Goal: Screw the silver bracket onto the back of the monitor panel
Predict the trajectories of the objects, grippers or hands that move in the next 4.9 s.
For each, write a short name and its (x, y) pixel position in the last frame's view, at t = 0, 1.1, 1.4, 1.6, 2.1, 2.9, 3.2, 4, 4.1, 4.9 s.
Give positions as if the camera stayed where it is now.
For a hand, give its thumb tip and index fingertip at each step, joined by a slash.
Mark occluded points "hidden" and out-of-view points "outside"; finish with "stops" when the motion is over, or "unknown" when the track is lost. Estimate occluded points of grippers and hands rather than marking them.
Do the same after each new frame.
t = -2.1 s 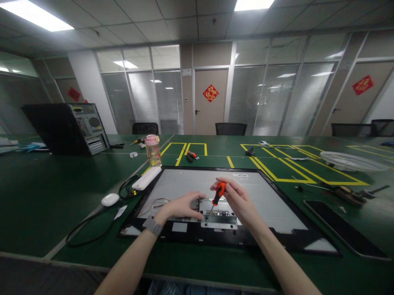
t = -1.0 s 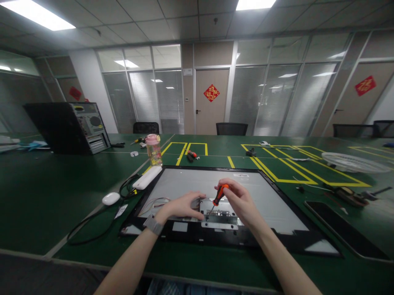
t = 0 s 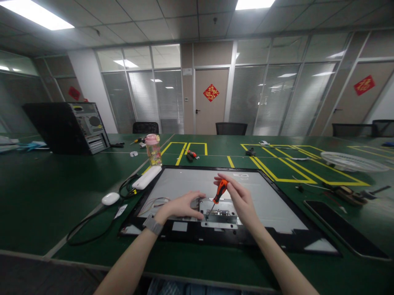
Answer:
orange and black screwdriver: (218, 196) (232, 193) (231, 194) (234, 193) (235, 195) (235, 193) (233, 194) stops
right hand: (226, 184)/(219, 177) (228, 184)/(229, 174) (229, 183)/(229, 176) (235, 179)/(233, 179) (238, 177)/(236, 181) (241, 175)/(231, 183) (236, 177)/(229, 186) (235, 177)/(230, 182) (235, 177)/(228, 183) (231, 182)/(227, 172)

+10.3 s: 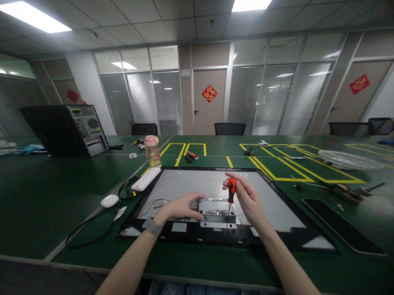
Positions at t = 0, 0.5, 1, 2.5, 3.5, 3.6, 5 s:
right hand: (236, 182)/(227, 176) (239, 180)/(231, 180) (236, 184)/(229, 184) (239, 181)/(230, 179) (236, 182)/(228, 177) (234, 184)/(228, 179) (232, 184)/(230, 181)

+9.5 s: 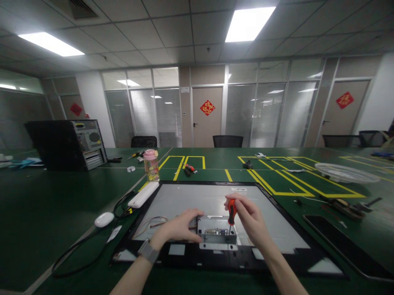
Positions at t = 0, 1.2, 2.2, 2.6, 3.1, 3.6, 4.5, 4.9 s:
right hand: (235, 201)/(226, 201) (233, 200)/(227, 192) (235, 201)/(229, 191) (238, 199)/(231, 192) (239, 199)/(231, 191) (239, 199)/(230, 192) (239, 197)/(231, 189) (238, 198)/(231, 192)

